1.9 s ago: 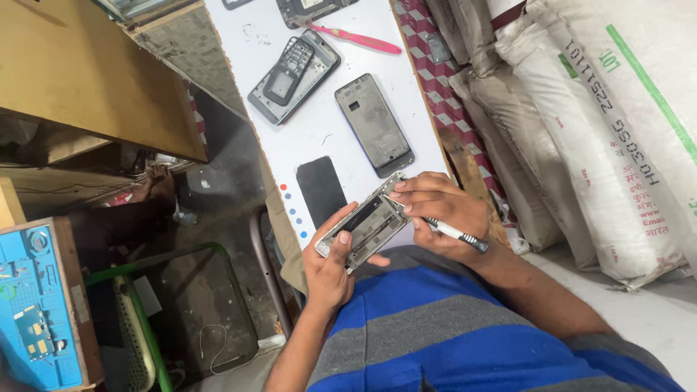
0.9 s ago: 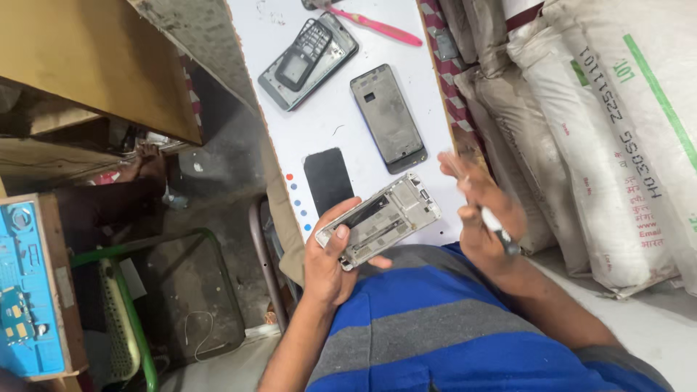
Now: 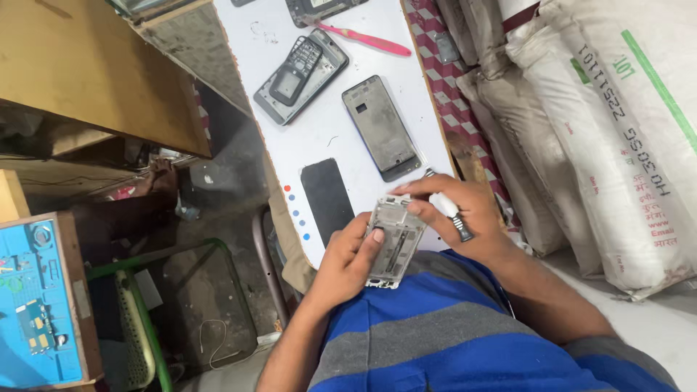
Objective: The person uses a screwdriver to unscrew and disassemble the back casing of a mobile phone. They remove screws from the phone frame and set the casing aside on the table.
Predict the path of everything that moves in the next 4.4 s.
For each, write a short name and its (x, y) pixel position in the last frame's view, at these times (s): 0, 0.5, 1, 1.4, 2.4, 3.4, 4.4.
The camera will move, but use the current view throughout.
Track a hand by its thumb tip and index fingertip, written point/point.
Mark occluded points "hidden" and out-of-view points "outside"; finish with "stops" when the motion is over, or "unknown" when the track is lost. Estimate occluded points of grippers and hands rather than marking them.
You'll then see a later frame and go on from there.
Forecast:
white-edged metal phone frame: (392, 242) (390, 241) (388, 240) (389, 239) (395, 240) (392, 231) (332, 230)
white and black screwdriver: (440, 200) (427, 206) (418, 203) (413, 206) (432, 205) (423, 213) (538, 167)
left hand: (380, 232)/(390, 220) (381, 232)/(383, 198) (383, 231)/(381, 195) (386, 230)/(384, 194) (382, 230)/(387, 204) (378, 221)/(377, 198) (311, 228)/(323, 204)
right hand: (410, 206)/(405, 193) (402, 211)/(393, 193) (403, 200)/(392, 189) (399, 196)/(393, 182) (411, 208)/(402, 192) (404, 215)/(395, 195) (493, 145)/(512, 138)

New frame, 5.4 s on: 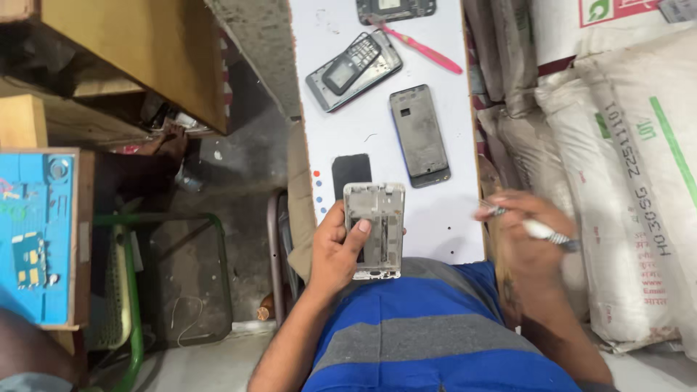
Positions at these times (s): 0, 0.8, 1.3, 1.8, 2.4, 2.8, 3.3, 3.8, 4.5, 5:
white-edged metal phone frame: (375, 231) (398, 251) (400, 253) (406, 258) (406, 259) (406, 258) (411, 261) stops
white and black screwdriver: (528, 225) (474, 256) (480, 241) (489, 242) (468, 272) (489, 253) (503, 232) (489, 272) (494, 264) (501, 261)
left hand: (366, 221)/(372, 205) (392, 224)/(396, 214) (397, 230)/(404, 215) (404, 233)/(412, 221) (404, 231)/(407, 222) (405, 232)/(409, 221) (411, 239)/(420, 226) (411, 239)/(416, 225) (404, 237)/(408, 227) (411, 240)/(416, 227)
right hand: (511, 220)/(500, 208) (441, 240)/(443, 231) (447, 236)/(445, 224) (460, 243)/(452, 225) (442, 253)/(440, 235) (456, 242)/(454, 229) (466, 235)/(456, 226) (453, 259)/(455, 241) (462, 252)/(457, 237) (464, 248)/(462, 239)

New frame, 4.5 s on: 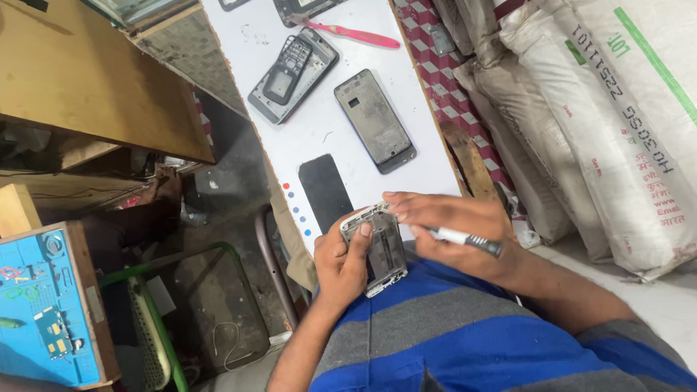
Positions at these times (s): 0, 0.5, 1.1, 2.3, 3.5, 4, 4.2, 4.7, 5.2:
white-edged metal phone frame: (378, 248) (379, 251) (375, 251) (379, 250) (361, 224) (348, 209) (319, 223) (319, 221) (471, 159)
white and black screwdriver: (448, 234) (454, 230) (432, 245) (454, 203) (482, 222) (416, 208) (441, 215) (478, 180) (497, 181)
left hand: (366, 226)/(370, 214) (370, 229)/(374, 214) (364, 225)/(367, 211) (371, 223)/(377, 209) (343, 200)/(355, 188) (329, 193)/(329, 183) (294, 215)/(290, 200) (297, 219)/(299, 208) (347, 228)/(339, 211)
right hand: (416, 230)/(404, 217) (417, 225)/(409, 218) (402, 240)/(389, 222) (419, 213)/(404, 206) (452, 212)/(447, 189) (399, 206)/(392, 187) (422, 210)/(409, 182) (460, 179)/(441, 170) (478, 167)/(475, 175)

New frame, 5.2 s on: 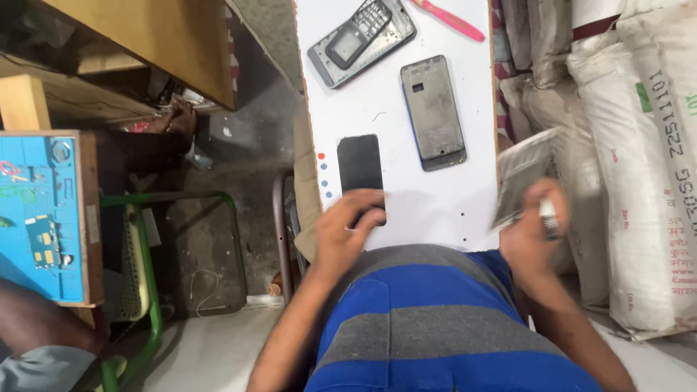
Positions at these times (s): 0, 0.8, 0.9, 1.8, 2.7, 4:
white-edged metal phone frame: (525, 177) (490, 172) (489, 173) (477, 169) (410, 203) (393, 200)
white and black screwdriver: (547, 207) (528, 201) (527, 199) (514, 193) (454, 204) (489, 208)
flat black phone screen panel: (360, 179) (359, 174) (360, 175) (344, 167) stops
left hand: (384, 213)/(379, 194) (369, 206)/(370, 180) (364, 201)/(369, 182) (368, 195)/(329, 158) (369, 208)/(408, 151) (331, 175)/(394, 146)
right hand: (532, 187)/(523, 195) (515, 184)/(513, 182) (515, 184)/(512, 182) (496, 177)/(501, 171) (432, 195)/(434, 185) (496, 201)/(456, 177)

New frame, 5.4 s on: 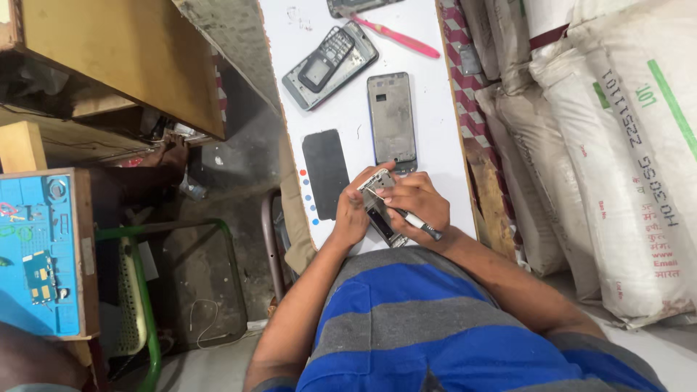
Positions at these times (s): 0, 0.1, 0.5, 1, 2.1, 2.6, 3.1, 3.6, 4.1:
white and black screwdriver: (407, 216) (410, 213) (416, 206) (416, 196) (407, 194) (405, 220) (417, 214) (420, 206) (420, 188)

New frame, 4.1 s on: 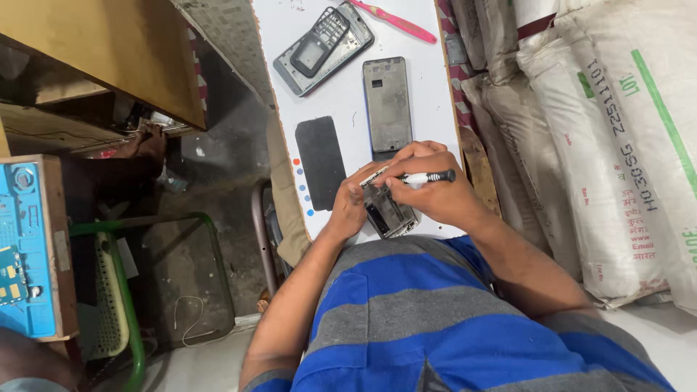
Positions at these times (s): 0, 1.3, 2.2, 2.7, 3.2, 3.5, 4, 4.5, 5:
white and black screwdriver: (415, 179) (417, 201) (404, 214) (400, 222) (400, 221) (401, 220) (409, 216) stops
right hand: (390, 188)/(380, 182) (393, 197)/(382, 188) (383, 205)/(376, 193) (380, 205)/(374, 192) (382, 206)/(377, 189) (383, 205)/(378, 188) (387, 201)/(383, 189) stops

